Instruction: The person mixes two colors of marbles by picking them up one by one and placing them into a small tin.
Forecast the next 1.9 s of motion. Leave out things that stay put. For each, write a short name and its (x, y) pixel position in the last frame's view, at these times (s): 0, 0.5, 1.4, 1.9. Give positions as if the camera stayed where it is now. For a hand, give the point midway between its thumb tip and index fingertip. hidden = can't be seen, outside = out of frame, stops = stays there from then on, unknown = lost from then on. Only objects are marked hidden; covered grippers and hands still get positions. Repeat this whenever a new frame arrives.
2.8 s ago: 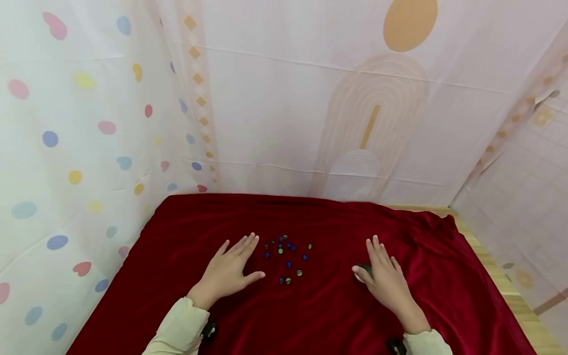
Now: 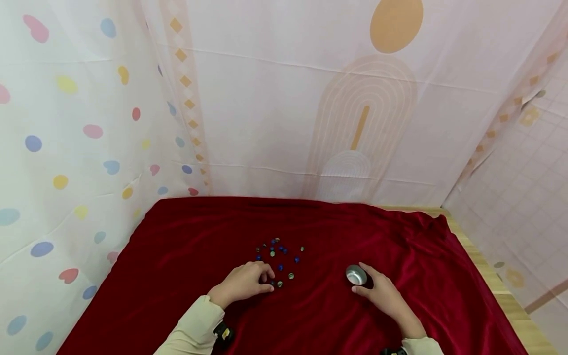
blue marble: (273, 283) (272, 283) (272, 281) (283, 271)
left hand: (262, 283) (261, 285) (262, 282) (272, 271)

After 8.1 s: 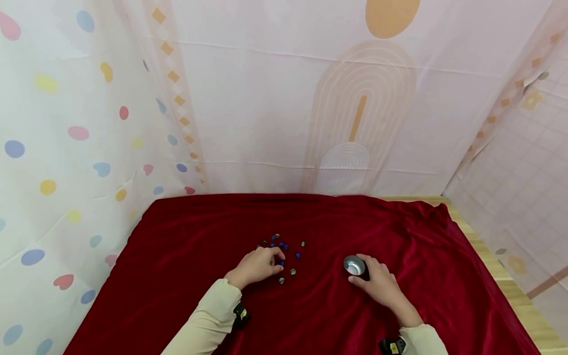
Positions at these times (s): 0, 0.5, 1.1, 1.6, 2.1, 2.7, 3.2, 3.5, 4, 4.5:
blue marble: (281, 263) (281, 264) (282, 263) (282, 263) (286, 258) (300, 255) (315, 255) (322, 254) (335, 255) (349, 257)
left hand: (272, 263) (271, 264) (271, 263) (272, 262) (276, 259) (289, 254) (304, 254) (309, 255) (322, 256) (336, 258)

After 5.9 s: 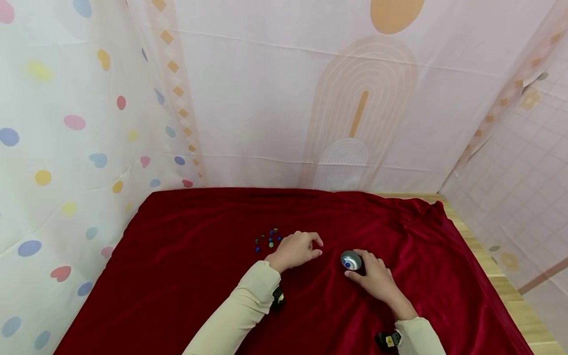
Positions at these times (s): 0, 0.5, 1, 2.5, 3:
left hand: (309, 248) (293, 247) (278, 245) (249, 250) (246, 250)

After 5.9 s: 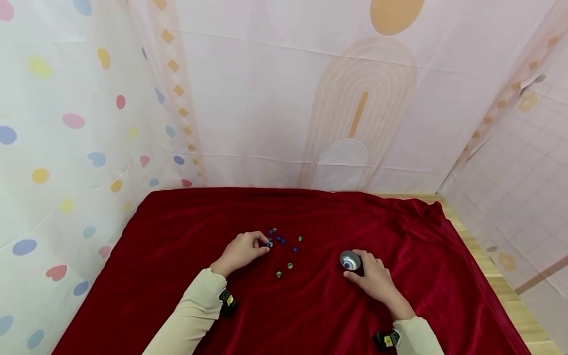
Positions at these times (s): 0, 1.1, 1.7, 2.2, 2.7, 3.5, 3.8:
blue marble: (268, 245) (288, 240) (304, 241) (322, 242) (340, 249) (347, 254) hidden
left hand: (257, 247) (278, 241) (293, 243) (310, 243) (327, 249) (335, 253) (330, 252)

